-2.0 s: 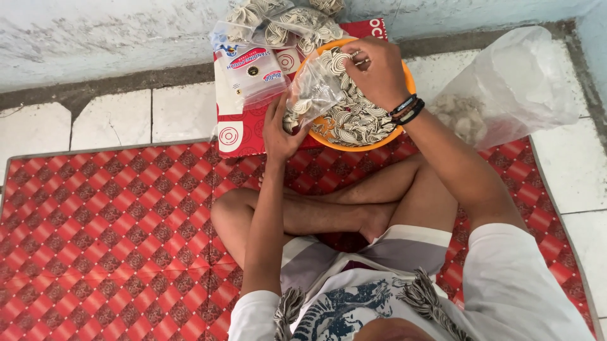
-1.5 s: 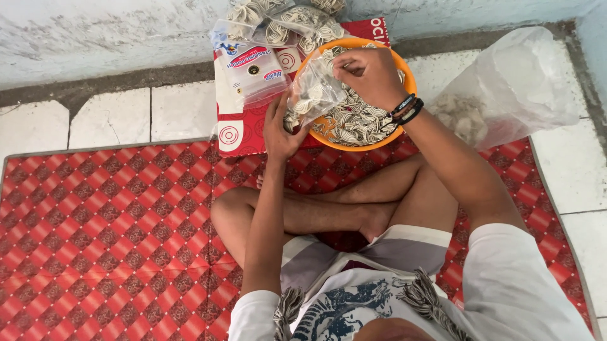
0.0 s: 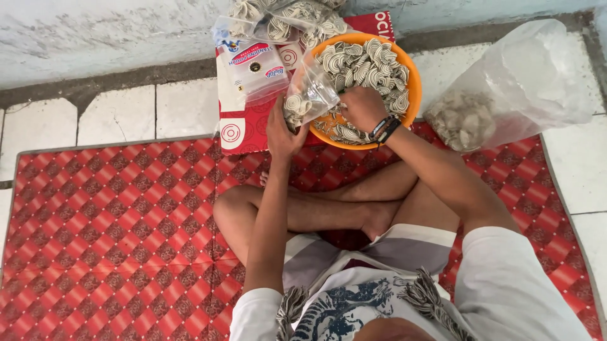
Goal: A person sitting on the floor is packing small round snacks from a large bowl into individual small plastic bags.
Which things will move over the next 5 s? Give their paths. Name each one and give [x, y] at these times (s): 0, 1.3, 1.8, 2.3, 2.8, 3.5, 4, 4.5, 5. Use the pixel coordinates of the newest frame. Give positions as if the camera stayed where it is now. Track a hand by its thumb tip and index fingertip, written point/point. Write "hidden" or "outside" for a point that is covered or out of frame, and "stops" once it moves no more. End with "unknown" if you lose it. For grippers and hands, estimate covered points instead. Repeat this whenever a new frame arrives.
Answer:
round striped snack: hidden [340, 77] [338, 78] [328, 78] [313, 108] hidden hidden hidden hidden
right hand: [342, 107]/[344, 103] [336, 88]/[332, 77] [337, 89]/[329, 73] [344, 74]/[325, 51] [338, 72]/[325, 57] [345, 97]/[345, 88] [334, 116]/[340, 105] [333, 125]/[336, 114] [322, 130]/[324, 119]

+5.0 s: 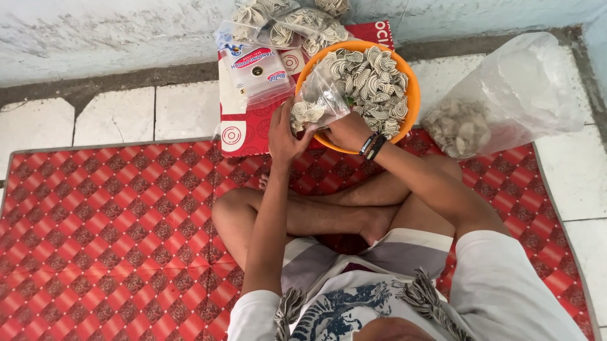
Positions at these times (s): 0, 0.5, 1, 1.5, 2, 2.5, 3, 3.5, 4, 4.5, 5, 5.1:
small bunch of striped snack pieces: hidden hidden hidden hidden [367, 91] [357, 87] [350, 91] [342, 97] [338, 100] hidden hidden hidden
right hand: [322, 132]/[325, 121] [325, 134]/[319, 119] [327, 136]/[320, 120] [329, 128]/[334, 122] [354, 91]/[350, 82] [344, 92]/[340, 80] [347, 98]/[341, 90] [341, 100]/[335, 93] [333, 98]/[332, 96] [333, 111]/[340, 115] [352, 87]/[349, 83] [351, 107]/[347, 99]

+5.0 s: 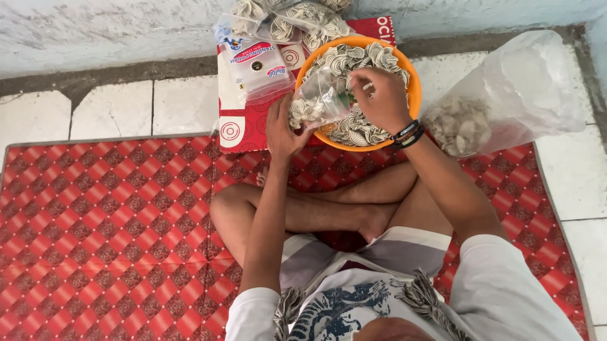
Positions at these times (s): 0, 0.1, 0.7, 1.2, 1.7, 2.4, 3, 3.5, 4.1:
right hand: [354, 80]/[350, 76] [352, 101]/[348, 93] [324, 129]/[331, 118] [324, 134]/[322, 127] [330, 138]/[329, 129] [327, 129]/[327, 115] [347, 77]/[351, 64] [340, 87]/[339, 77] [346, 86]/[354, 116]

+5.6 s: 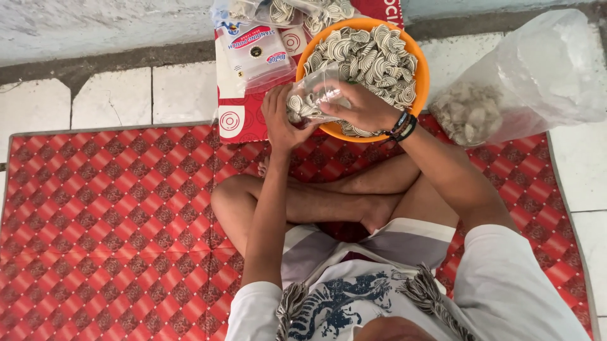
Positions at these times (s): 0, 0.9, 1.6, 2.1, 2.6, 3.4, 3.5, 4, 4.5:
small clear plastic snack pouch: [314, 98] [316, 96] [256, 86] [246, 97] [307, 102] [309, 99] [308, 100] [306, 106] [309, 114]
left hand: [326, 121]/[293, 85] [331, 127]/[295, 85] [274, 111]/[251, 86] [253, 107]/[253, 81] [315, 133]/[289, 91] [314, 127]/[289, 94] [314, 126]/[289, 93] [315, 131]/[288, 103] [316, 139]/[290, 110]
right hand: [324, 104]/[314, 89] [324, 102]/[312, 90] [331, 116]/[337, 94] [336, 103]/[332, 83] [339, 108]/[330, 88] [328, 103]/[331, 101] [330, 104]/[333, 102] [338, 116]/[342, 109] [341, 121]/[343, 116]

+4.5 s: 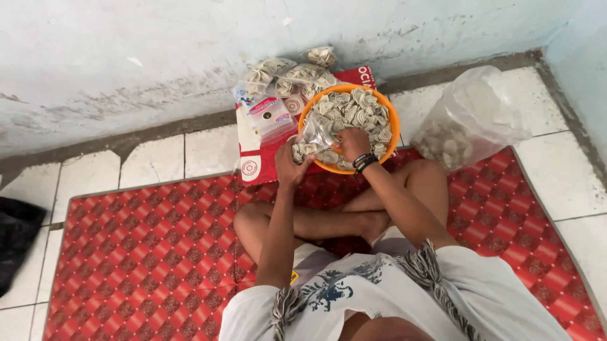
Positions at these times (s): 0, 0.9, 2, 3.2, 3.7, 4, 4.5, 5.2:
small clear plastic snack pouch: [311, 139] [315, 140] [289, 141] [313, 143] [312, 142] [312, 142] [301, 141] [309, 143]
round striped snack: hidden hidden hidden [345, 147] [343, 118] [335, 126] hidden hidden
small bunch of round striped snacks: hidden hidden hidden hidden hidden hidden [365, 124] [347, 135]
left hand: [319, 158]/[296, 138] [323, 161]/[301, 138] [308, 151]/[280, 135] [321, 164]/[297, 140] [319, 160]/[296, 139] [318, 160]/[296, 140] [309, 154]/[291, 140] [317, 163]/[295, 142]
right hand: [338, 144]/[340, 140] [331, 124]/[335, 116] [357, 123]/[360, 118] [345, 150]/[344, 144] [341, 118]/[346, 111] [326, 128]/[327, 124] [359, 129]/[358, 116] [344, 137]/[349, 125]

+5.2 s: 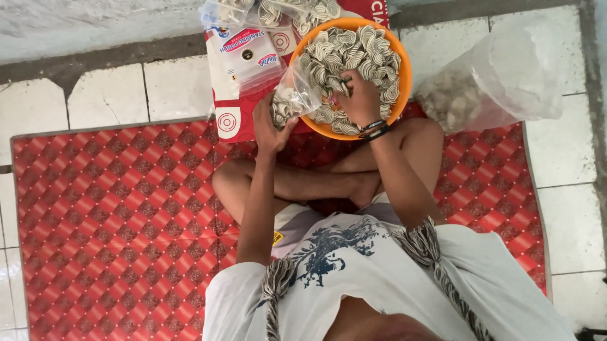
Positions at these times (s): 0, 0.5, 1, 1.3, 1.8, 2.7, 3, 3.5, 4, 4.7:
small bunch of round striped snacks: [340, 87] [331, 71] [333, 83] [334, 74] [318, 92] hidden hidden hidden hidden hidden
left hand: [302, 122]/[276, 93] [302, 123]/[277, 94] [304, 124]/[278, 94] [304, 124]/[278, 94] [305, 125]/[279, 94] [307, 123]/[281, 93] [306, 122]/[280, 92] [306, 122]/[280, 91] [299, 115]/[253, 88] [300, 116]/[275, 87]
right hand: [337, 91]/[344, 74] [326, 78]/[333, 67] [323, 86]/[325, 71] [333, 81]/[336, 55] [322, 88]/[320, 81] [334, 88]/[327, 75] [335, 87]/[322, 83] [335, 77]/[324, 70] [331, 92]/[334, 80] [321, 106]/[325, 84]

